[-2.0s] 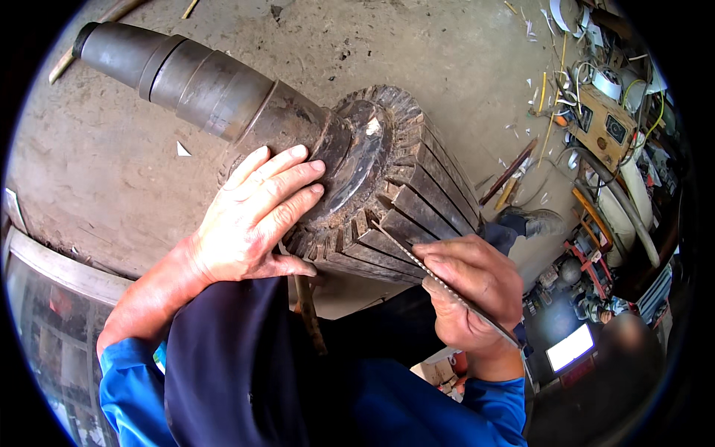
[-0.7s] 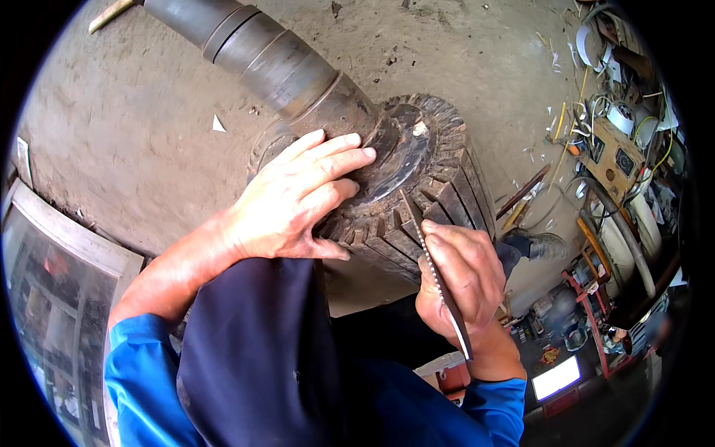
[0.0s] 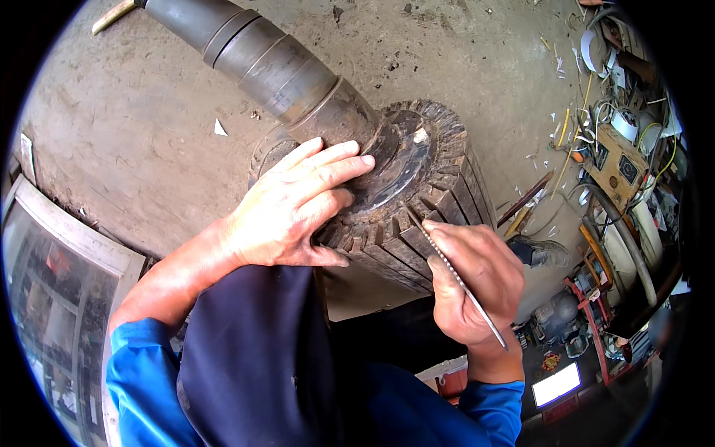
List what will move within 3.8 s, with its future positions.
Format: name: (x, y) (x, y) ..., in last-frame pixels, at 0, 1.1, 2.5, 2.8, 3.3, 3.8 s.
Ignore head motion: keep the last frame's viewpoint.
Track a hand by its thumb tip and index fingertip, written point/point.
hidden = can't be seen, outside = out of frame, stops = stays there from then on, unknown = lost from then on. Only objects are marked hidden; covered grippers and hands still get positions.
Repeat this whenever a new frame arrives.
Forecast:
serrated metal saw blade: (456, 276) (446, 302) (409, 247) (445, 281) (434, 282) (441, 289)
left hand: (332, 263)/(342, 201) (329, 266)/(336, 202) (307, 196)/(303, 159) (254, 180)/(254, 151) (306, 244)/(288, 175) (327, 272)/(329, 195)
right hand: (432, 264)/(435, 234) (423, 281)/(436, 269) (432, 277)/(443, 267) (453, 299)/(467, 290) (453, 303)/(460, 295) (458, 304)/(465, 296)

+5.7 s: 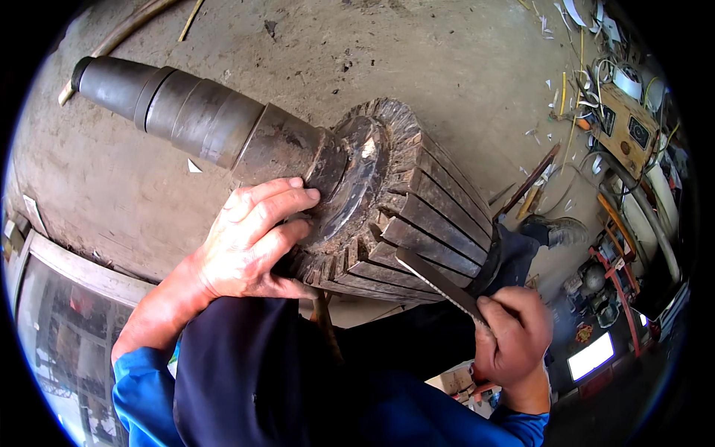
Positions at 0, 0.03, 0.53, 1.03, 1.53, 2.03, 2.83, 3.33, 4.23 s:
serrated metal saw blade: (449, 291) (450, 296) (460, 287) (416, 265) (486, 275) (469, 290) (433, 296) (430, 318) (480, 332)
left hand: (307, 290)/(301, 228) (306, 291)/(300, 229) (302, 292)/(295, 225) (304, 296)/(299, 227) (304, 292)/(311, 226) (304, 293)/(314, 226) (313, 286)/(308, 224) (321, 280)/(317, 219) (317, 280)/(312, 229)
right hand: (476, 322)/(478, 308) (481, 327)/(480, 315) (498, 320)/(501, 297) (478, 309)/(500, 283) (531, 300)/(554, 289) (495, 328)/(505, 290) (425, 305)/(442, 289) (429, 339)/(430, 337) (478, 382)/(495, 365)

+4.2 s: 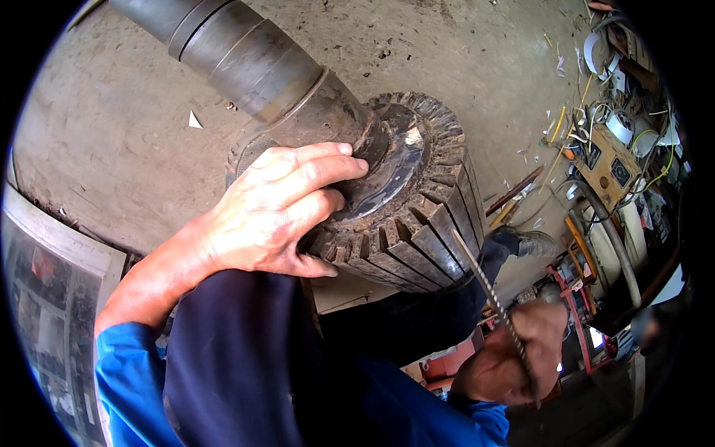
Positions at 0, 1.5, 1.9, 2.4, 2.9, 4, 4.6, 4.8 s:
serrated metal saw blade: (502, 313) (428, 312) (427, 305) (444, 300) (449, 282) (429, 302) (443, 299) (451, 309)
right hand: (500, 357)/(515, 341) (418, 337)/(427, 333) (426, 307)/(424, 287) (437, 318)/(438, 303) (445, 308)/(446, 293) (421, 305)/(424, 292) (438, 309)/(442, 306) (444, 320)/(451, 314)

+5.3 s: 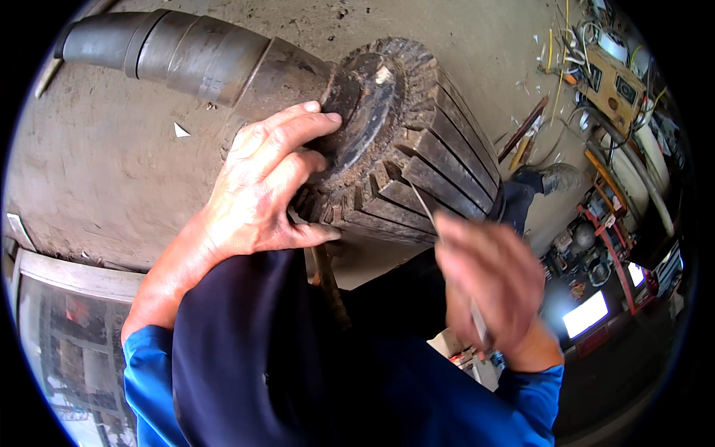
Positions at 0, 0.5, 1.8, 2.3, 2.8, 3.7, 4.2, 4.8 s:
serrated metal saw blade: (452, 257) (501, 223) (512, 250) (499, 261) (493, 255) (472, 260) (489, 243) (511, 214)
left hand: (318, 221)/(317, 168) (308, 225)/(305, 174) (305, 215)/(280, 149) (320, 226)/(291, 149) (310, 225)/(301, 158) (319, 230)/(308, 158) (316, 232)/(314, 165) (319, 228)/(307, 155)
right hand: (437, 270)/(436, 252) (486, 235)/(486, 221) (482, 277)/(525, 226) (481, 266)/(504, 244) (473, 254)/(491, 239) (454, 268)/(468, 238) (464, 242)/(476, 225) (491, 219)/(489, 203)

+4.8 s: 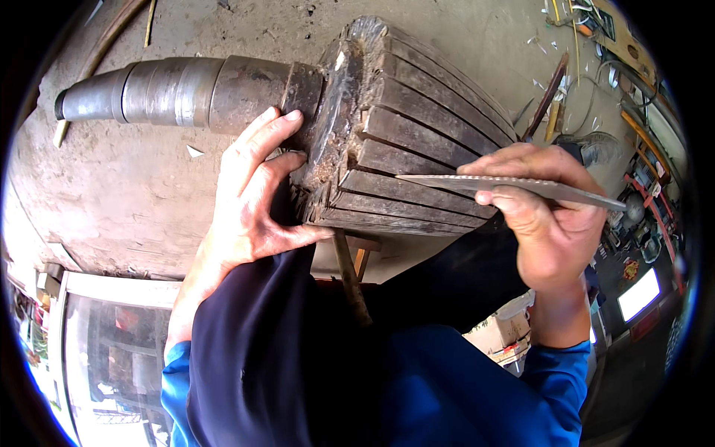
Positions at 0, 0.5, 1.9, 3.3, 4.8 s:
serrated metal saw blade: (514, 188) (481, 239) (475, 237) (468, 236) (451, 273)
left hand: (328, 227)/(297, 157) (323, 224)/(297, 154) (331, 233)/(316, 159) (324, 239)/(307, 171) (320, 245)/(299, 168)
right hand: (487, 198)/(485, 178) (457, 224)/(462, 200) (450, 222)/(449, 203) (425, 231)/(426, 201) (413, 249)/(422, 223)

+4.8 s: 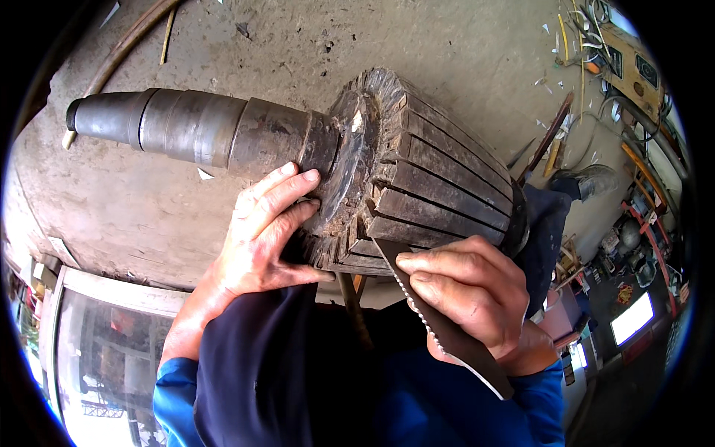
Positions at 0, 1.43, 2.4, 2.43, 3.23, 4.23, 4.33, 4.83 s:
serrated metal saw blade: (440, 322) (420, 326) (496, 219) (496, 228) (486, 279) (485, 268) (478, 272) (492, 243)
left hand: (322, 276)/(307, 205) (311, 277)/(292, 204) (326, 272)/(318, 198) (327, 272)/(319, 199) (332, 272)/(332, 194) stops
right hand: (409, 298)/(420, 280) (414, 289)/(425, 273) (463, 235)/(467, 221) (457, 245)/(462, 229) (453, 272)/(467, 262) (446, 263)/(456, 245) (432, 270)/(440, 252) (462, 245)/(464, 232)

